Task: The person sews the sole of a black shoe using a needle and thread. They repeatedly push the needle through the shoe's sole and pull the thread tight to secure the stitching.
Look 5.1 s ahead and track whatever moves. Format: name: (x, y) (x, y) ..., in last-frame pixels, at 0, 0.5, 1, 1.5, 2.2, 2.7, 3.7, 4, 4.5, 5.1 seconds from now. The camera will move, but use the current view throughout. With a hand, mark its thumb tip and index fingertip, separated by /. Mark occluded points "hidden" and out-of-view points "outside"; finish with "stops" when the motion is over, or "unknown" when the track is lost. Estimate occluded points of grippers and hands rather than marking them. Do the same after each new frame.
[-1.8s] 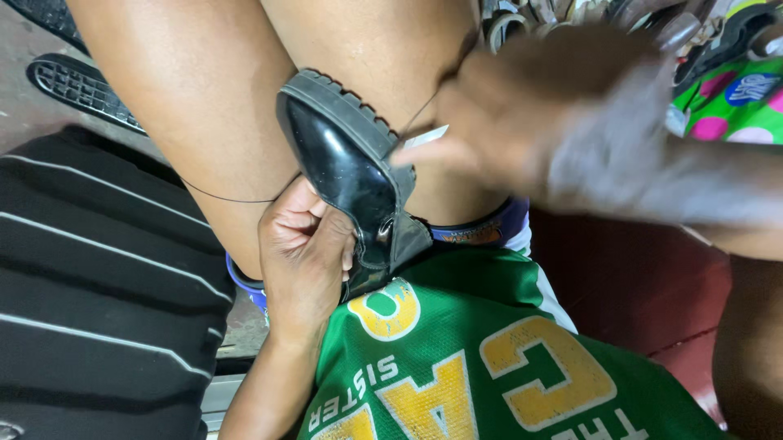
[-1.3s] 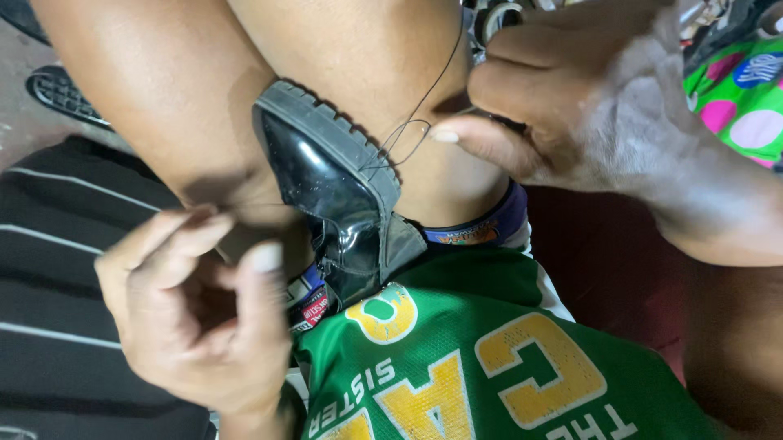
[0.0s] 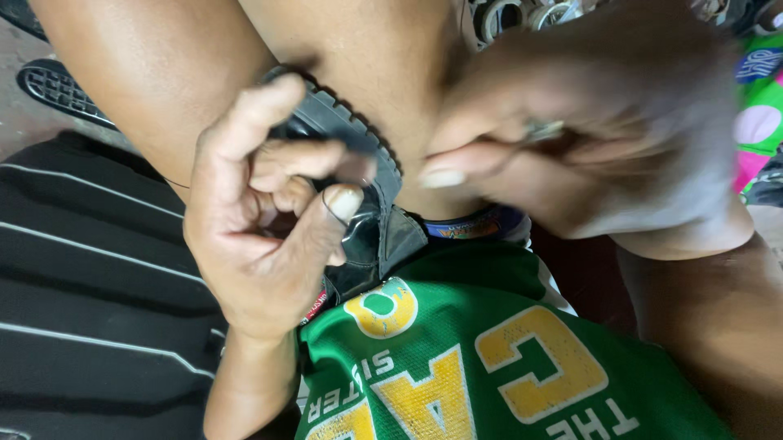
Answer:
black leather shoe: (365, 196) (359, 171) (356, 167) (332, 180) (338, 181) (332, 179) (335, 155) (325, 139) (327, 144) (327, 151)
sewing awl with yellow handle: (538, 131) (392, 130) (409, 146) (425, 160) (432, 160) (443, 134) (386, 79) (383, 106) (381, 138) (377, 128)
black thread: (398, 165) (415, 209) (404, 202) (403, 43) (398, 52) (202, 194) (231, 196) (412, 102) (451, 20) (451, 20)
left hand: (364, 194)/(288, 94) (412, 197)/(321, 81) (445, 216)/(315, 76) (229, 229)/(220, 269) (307, 191)/(271, 201) (285, 215)/(276, 230) (373, 179)/(347, 207) (347, 188)/(318, 221) (354, 186)/(348, 176) (371, 205)/(351, 161)
right hand: (415, 151)/(441, 155) (388, 166)/(377, 136) (461, 165)/(430, 114) (387, 228)/(376, 122) (433, 197)/(386, 76) (387, 170)/(417, 161) (359, 105)/(382, 126) (533, 25)/(494, 25) (434, 140)/(399, 122) (443, 143)/(392, 114)

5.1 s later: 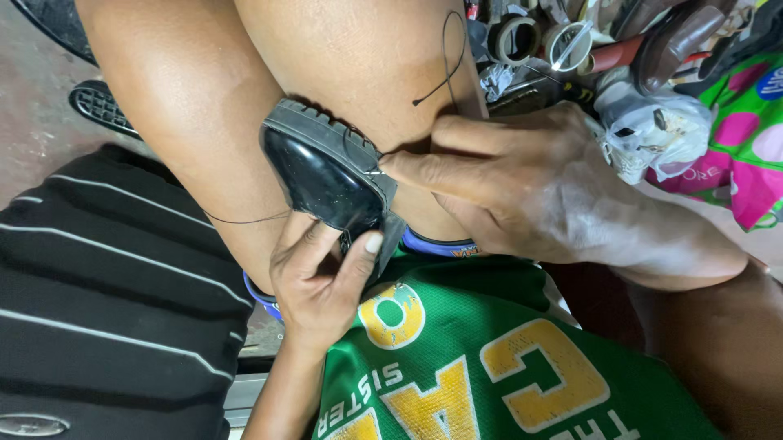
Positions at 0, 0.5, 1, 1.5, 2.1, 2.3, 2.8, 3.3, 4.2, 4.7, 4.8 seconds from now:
black leather shoe: (333, 183) (338, 187) (337, 184) (345, 187) (343, 181) (343, 179) (347, 173) (334, 170) (300, 145) (352, 189) (356, 177)
sewing awl with yellow handle: (377, 171) (377, 171) (378, 171) (448, 162) (391, 172) (383, 180) (393, 175) (398, 156) (492, 147) (635, 196) (700, 218)
black thread: (450, 61) (450, 61) (352, 134) (204, 246) (220, 229) (218, 225) (226, 215) (374, 126) (398, 146) (436, 179) (453, 201)
left hand: (374, 235)/(354, 195) (384, 257)/(358, 198) (328, 259)/(314, 238) (316, 225)/(278, 204) (319, 207)/(337, 225) (335, 205)/(348, 205) (354, 201)/(360, 197) (339, 208)/(343, 218) (405, 188)/(378, 180) (326, 224)/(307, 205) (332, 225)/(316, 167)
right hand: (440, 183)/(390, 159) (448, 177)/(395, 166) (406, 179)/(413, 158) (422, 174)/(414, 159) (412, 177)/(405, 165) (408, 191)/(400, 170) (414, 182)/(417, 160) (404, 188)/(460, 146) (446, 178)/(521, 139) (548, 290)/(559, 259) (553, 268)/(569, 236)

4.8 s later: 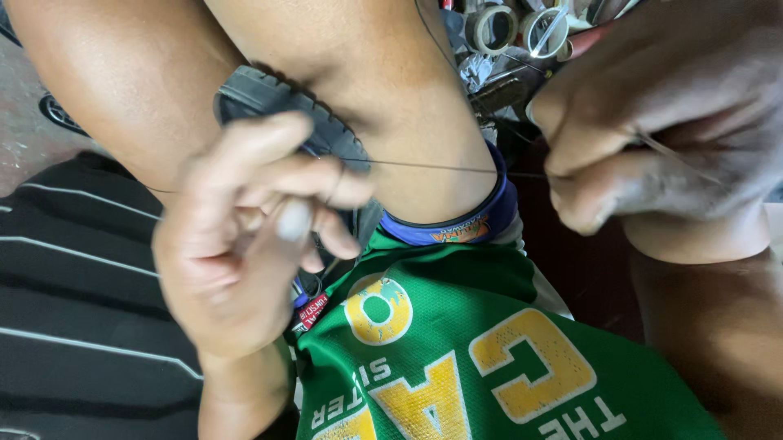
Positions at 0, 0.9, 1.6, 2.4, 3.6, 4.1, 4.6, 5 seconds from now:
black leather shoe: (328, 144) (334, 146) (318, 152) (304, 175) (315, 170) (326, 159) (323, 173) (319, 163)
sewing awl with yellow handle: (667, 152) hidden (445, 172) (447, 129) (390, 150) (428, 133) (335, 85) (328, 98)
black thread: (428, 166) (369, 46) (384, 180) (227, 189) (252, 202) (367, 138) (349, 116) (212, 213)
left hand: (305, 193)/(284, 130) (417, 214)/(275, 104) (386, 250)/(250, 151) (246, 198)/(197, 180) (198, 225)/(190, 281) (292, 190)/(248, 177) (279, 191)/(258, 233) (304, 195)/(277, 261)
right hand: (525, 216)/(543, 190) (422, 72)/(431, 42) (449, 123)/(398, 78) (433, 112)/(437, 95) (332, 184)/(331, 101) (415, 179)/(368, 60) (394, 112)/(333, 67) (363, 121)/(304, 77)

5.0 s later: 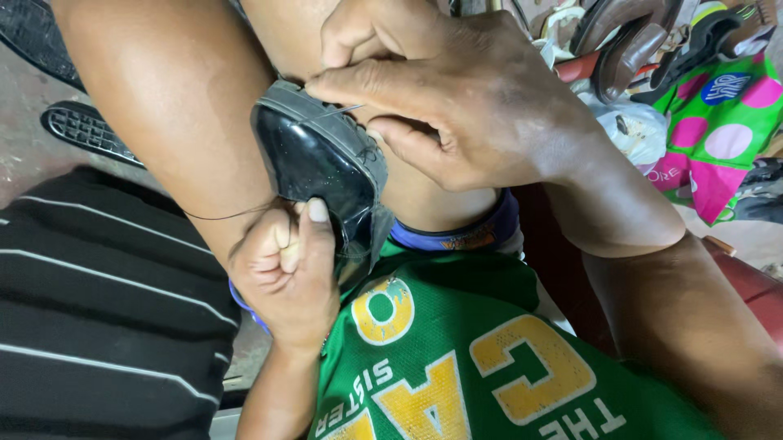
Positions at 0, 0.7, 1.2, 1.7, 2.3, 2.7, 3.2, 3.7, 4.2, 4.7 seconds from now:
black leather shoe: (328, 171) (337, 226) (342, 227) (333, 213) (332, 210) (334, 210) (330, 209) (346, 183) (335, 186) (320, 210)
sewing awl with yellow handle: (352, 109) (407, 140) (408, 151) (472, 118) (448, 130) (368, 156) (415, 156) (501, 157) (499, 88) (334, 171)
black thread: (226, 215) (225, 219) (231, 217) (229, 215) (225, 208) (230, 211) (229, 207) (421, 182) (422, 144) (280, 209)
left hand: (316, 201)/(287, 265) (316, 260)/(278, 301) (323, 256)/(278, 296) (314, 248)/(280, 291) (309, 237)/(278, 281) (310, 242)/(276, 287) (308, 240)/(275, 282) (288, 226)/(284, 273) (260, 222)/(258, 221) (288, 219)/(270, 263)
right hand: (382, 131)/(334, 88) (372, 189)/(325, 145) (383, 173)/(388, 166) (428, 135)/(418, 110) (441, 162)/(441, 164) (399, 150)/(381, 136) (397, 184)/(408, 171) (466, 207)/(478, 198) (462, 116)/(472, 141) (293, 182)/(337, 182)

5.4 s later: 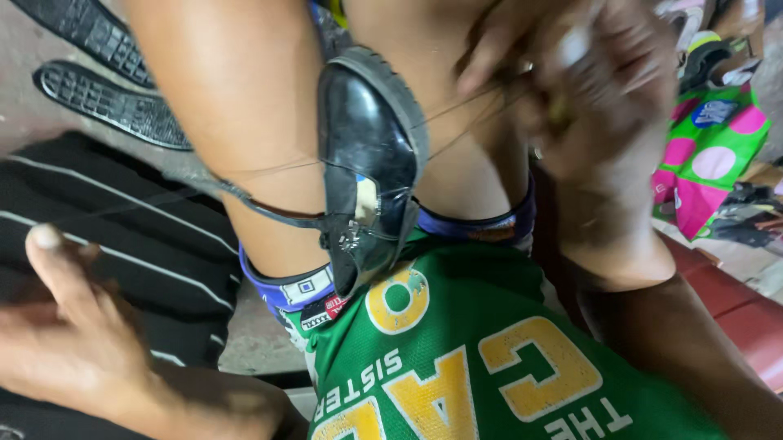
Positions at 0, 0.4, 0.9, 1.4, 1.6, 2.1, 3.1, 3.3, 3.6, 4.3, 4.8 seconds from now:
black leather shoe: (367, 165) (367, 165) (379, 153) (367, 155) (364, 156) (363, 155) (388, 158) (390, 153) (387, 148) (382, 151) (367, 144)
sewing awl with yellow handle: (532, 71) (719, 39) (420, 123) (410, 132) (400, 129) (433, 128) (502, 127) (503, 120) (498, 131) hidden hidden
black thread: (453, 110) (454, 73) (262, 164) (253, 173) (252, 176) (259, 179) (186, 182) (294, 199) (228, 183) (247, 173) (241, 172)
left hand: (62, 244)/(62, 275) (37, 269)/(40, 297) (353, 193)/(363, 162) (368, 193)/(371, 170) (373, 201)/(376, 172) (387, 210)/(389, 179) (316, 195)/(293, 181) (231, 252)/(217, 241) (322, 190)/(342, 181) (377, 174)/(388, 163) (360, 179)/(369, 172)
right hand: (575, 54)/(544, 96) outside/(688, 27) (474, 125)/(446, 111) (461, 144)/(424, 120) (477, 139)/(423, 120) (478, 157)/(418, 122) (468, 127)/(459, 116) (473, 122)/(465, 114) (463, 132)/(455, 123) (481, 145)/(486, 133) (459, 144)/(450, 111)

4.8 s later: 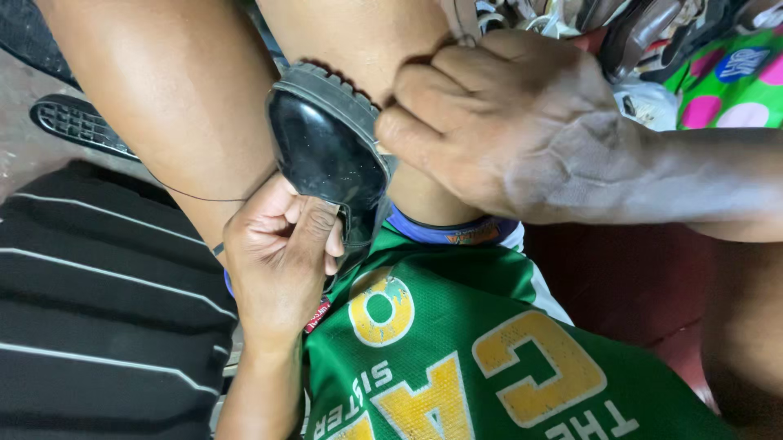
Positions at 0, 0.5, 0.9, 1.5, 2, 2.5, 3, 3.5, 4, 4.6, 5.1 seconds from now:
black leather shoe: (333, 156) (326, 153) (333, 146) (338, 156) (329, 168) (350, 149) (342, 152) (329, 159) (308, 175) (315, 171) (307, 171)
sewing awl with yellow handle: hidden (442, 90) (478, 114) (410, 170) (486, 126) (417, 155) (465, 139) (518, 121) (397, 135) (371, 128) (463, 100)
black thread: (208, 198) (399, 132) (404, 122) (324, 183) (383, 151) (344, 164) (387, 199) (423, 118) (233, 197) (353, 129) (400, 135)
left hand: (332, 192)/(341, 183) (301, 212)/(305, 184) (359, 210)/(303, 178) (274, 159)/(249, 92) (297, 151)/(257, 103) (393, 179)/(328, 80) (419, 205)/(269, 68) (291, 170)/(228, 110) (36, 225)/(55, 273) (256, 191)/(234, 228) (217, 195)/(195, 229)
right hand: (418, 151)/(401, 118) (449, 123)/(502, 75) (451, 147)/(532, 115) (419, 162)/(438, 142) (430, 161)/(444, 143) (376, 182)/(397, 148) (534, 52)/(539, 27) (533, 101)/(471, 59) (342, 173)/(337, 93) (385, 171)/(360, 92) (411, 128)/(445, 140)

